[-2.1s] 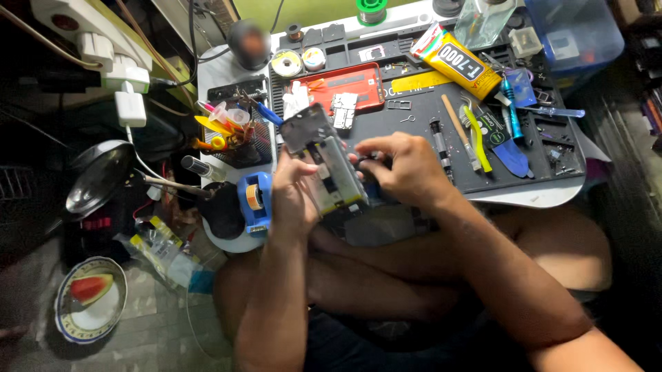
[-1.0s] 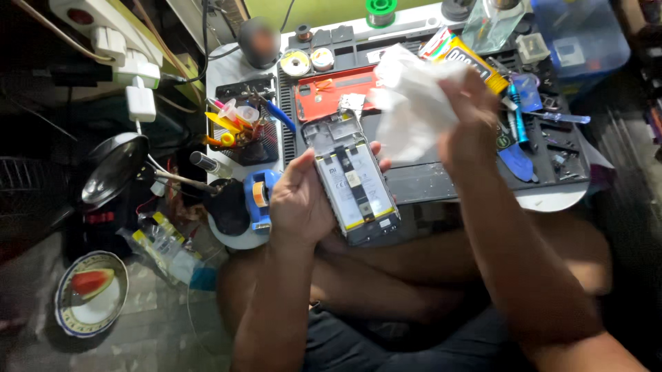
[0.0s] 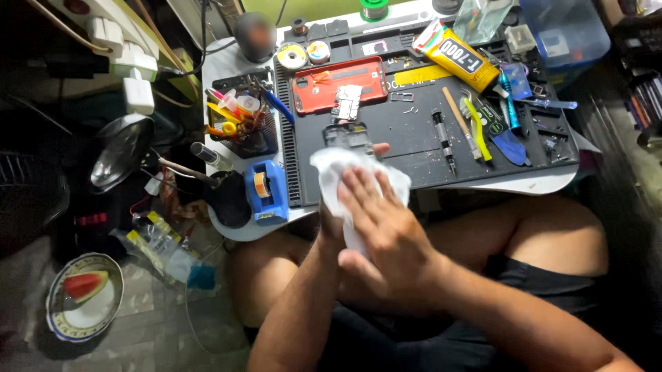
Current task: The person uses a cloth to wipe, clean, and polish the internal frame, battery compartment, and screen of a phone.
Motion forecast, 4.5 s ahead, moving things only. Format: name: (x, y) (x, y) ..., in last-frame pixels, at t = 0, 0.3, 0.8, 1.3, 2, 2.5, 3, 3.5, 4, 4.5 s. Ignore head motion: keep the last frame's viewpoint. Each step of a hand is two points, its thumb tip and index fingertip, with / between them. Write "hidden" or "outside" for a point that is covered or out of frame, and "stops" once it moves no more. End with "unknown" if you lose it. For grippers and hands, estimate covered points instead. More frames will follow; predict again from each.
opened phone with exposed battery: (348, 138) (354, 135) (371, 175) (368, 164) (380, 146) (374, 192) (370, 197) (360, 195) (364, 202) hidden
white wiping cloth: (346, 184) (343, 171) (494, 140) (456, 155) (383, 190) (392, 182) (388, 180) (381, 171) (382, 162) (384, 169)
left hand: (329, 169)/(383, 151) (331, 161)/(373, 149) (350, 154)/(377, 155) (394, 202)/(341, 128) (395, 225)/(349, 137) (406, 236)/(380, 146) (405, 232)/(377, 145) (403, 219)/(374, 138) (406, 221)/(361, 130) (407, 225)/(358, 136)
right hand: (337, 257)/(339, 189) (344, 230)/(338, 171) (470, 146)/(467, 134) (475, 149)/(477, 143) (415, 207)/(368, 203) (398, 197)/(376, 169) (391, 199)/(373, 170) (389, 183)/(363, 158) (382, 185)/(369, 156) (386, 187)/(373, 157)

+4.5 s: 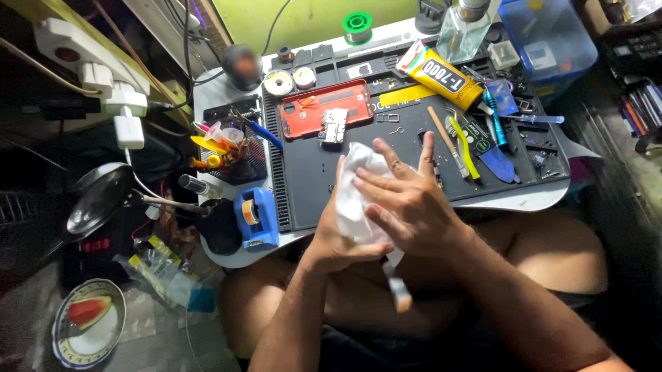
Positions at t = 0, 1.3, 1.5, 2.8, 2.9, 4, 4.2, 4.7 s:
opened phone with exposed battery: hidden (363, 199) (348, 171) (376, 142) (376, 143) (370, 148) (369, 149) (363, 155)
white wiping cloth: (360, 194) (459, 144) (376, 207) (403, 201) (404, 202) (358, 152) (396, 153) (407, 183)
left hand: (389, 247)/(338, 158) (356, 203)/(329, 148) (353, 192)/(327, 151) (404, 184)/(365, 139) (400, 188)/(362, 135) (338, 181)/(356, 142) (358, 178)/(345, 134) (356, 171)/(305, 144)
right hand: (365, 211)/(353, 179) (457, 131)/(457, 122) (380, 187)/(379, 177) (391, 168)/(386, 151) (398, 174)/(390, 160) (369, 188)/(379, 124) (386, 193)/(371, 162) (392, 174)/(383, 171)

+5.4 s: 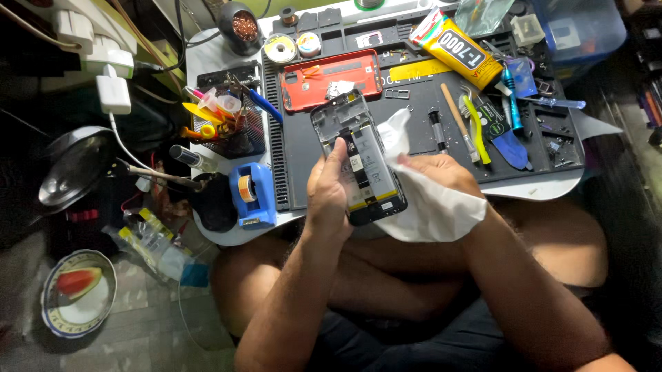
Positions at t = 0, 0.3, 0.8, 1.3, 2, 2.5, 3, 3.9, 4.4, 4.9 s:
opened phone with exposed battery: (359, 158) (354, 159) (355, 163) (348, 157) (359, 167) (365, 180) (361, 173) (357, 144) (365, 155) (376, 161)
white wiping cloth: (429, 196) (419, 176) (436, 145) (419, 174) (443, 193) (448, 180) (428, 166) (425, 147) (423, 130) (411, 161)
left hand: (338, 140)/(354, 143) (334, 139)/(351, 144) (342, 143)/(364, 147) (332, 139)/(349, 138) (354, 146)/(383, 142) (356, 157)/(367, 170) (349, 153)/(366, 158) (342, 123)/(364, 132) (347, 137)/(372, 144) (356, 152)/(383, 147)
right hand: (387, 162)/(377, 169) (428, 137)/(403, 141) (420, 145)/(427, 132) (443, 169)/(433, 172) (503, 192)/(447, 178) (475, 143)/(443, 146) (444, 172)/(417, 133) (414, 136)/(422, 110) (417, 120)/(438, 104) (375, 162)/(381, 146)

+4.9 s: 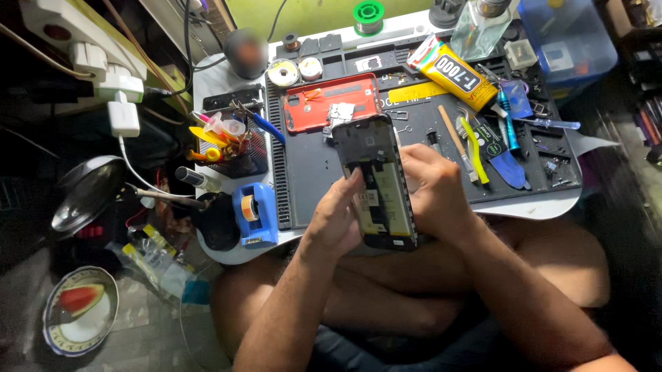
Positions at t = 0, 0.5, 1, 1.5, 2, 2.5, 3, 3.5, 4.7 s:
opened phone with exposed battery: (375, 183) (356, 171) (326, 170) (331, 172) (354, 175) (361, 179) (366, 185) (368, 197) (356, 178)
white wiping cloth: (410, 184) (394, 153) (360, 194) (375, 205) (417, 173) (415, 167) (372, 204) (374, 187) (360, 169)
left hand: (357, 174)/(382, 169) (334, 158)/(350, 146) (308, 153)/(335, 135) (306, 159)/(340, 135) (346, 178)/(362, 139) (341, 174)/(377, 148) (331, 167)/(379, 148) (333, 167)/(372, 152) (318, 149)/(348, 129)
right hand: (375, 184)/(381, 168) (399, 159)/(396, 161) (363, 221)/(355, 192) (395, 222)/(367, 201) (421, 181)/(408, 176) (414, 173)/(403, 157) (398, 218)/(364, 211) (400, 204)/(364, 188) (370, 178)/(353, 170)

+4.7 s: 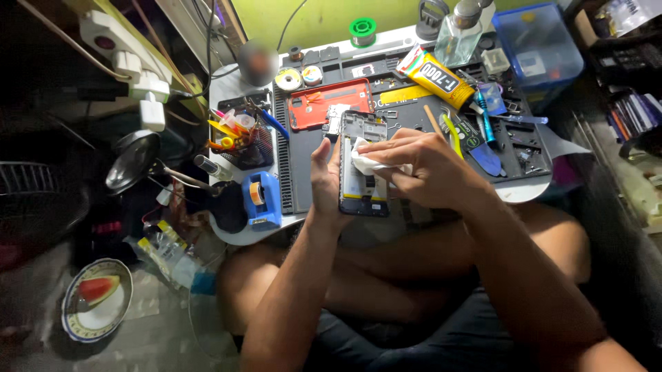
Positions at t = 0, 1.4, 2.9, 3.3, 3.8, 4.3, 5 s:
opened phone with exposed battery: (363, 168) (350, 173) (353, 193) (345, 187) (354, 154) (352, 206) (353, 196)
white wiping cloth: (368, 160) (349, 159) (349, 178) (343, 171) (334, 193) (341, 172) (337, 159)
left hand: (326, 139)/(356, 119) (314, 147)/(343, 134) (318, 168)/(349, 155) (307, 162)/(333, 140) (312, 161)/(355, 154) (308, 165)/(360, 155) (305, 160)/(372, 147)
right hand: (378, 169)/(361, 161) (352, 164)/(337, 153) (358, 186)/(341, 178) (356, 183)/(338, 176) (357, 203)/(334, 198) (360, 186)/(339, 182) (361, 172)/(336, 166)

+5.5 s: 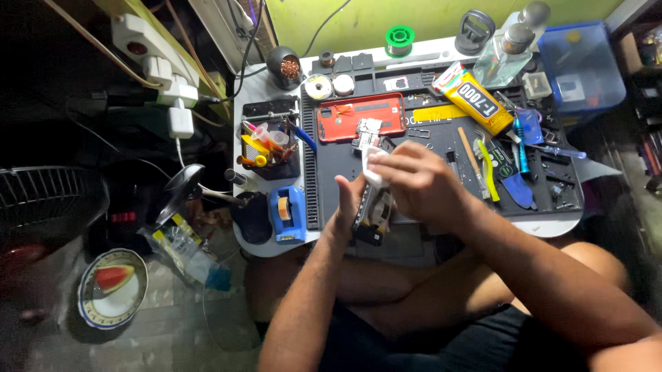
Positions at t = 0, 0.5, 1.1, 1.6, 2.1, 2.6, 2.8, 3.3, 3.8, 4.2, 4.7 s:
opened phone with exposed battery: (373, 205) (380, 166) (378, 197) (390, 184) (385, 174) (386, 177) (383, 177) (386, 178) (383, 176) (364, 161) (367, 156)
white wiping cloth: (371, 165) (365, 190) (377, 171) (448, 133) (428, 160) (407, 169) (397, 170) (410, 179) (420, 166) (408, 180) (412, 175)
left hand: (326, 185)/(395, 177) (331, 181)/(388, 169) (338, 172)/(379, 147) (379, 180)/(385, 140) (397, 201)/(370, 137) (396, 214)/(352, 137) (396, 217)/(354, 137) (396, 219)/(354, 137) (369, 195)/(353, 133) (371, 170)/(353, 137) (377, 162)/(357, 133)
right hand: (385, 177)/(367, 171) (382, 205)/(363, 196) (392, 180)/(376, 176) (463, 138)/(454, 134) (446, 156)/(432, 152) (418, 167)/(413, 163) (413, 176)/(389, 174) (428, 176)/(401, 189) (443, 168)/(419, 177) (411, 192)/(398, 186) (419, 187)/(402, 176)

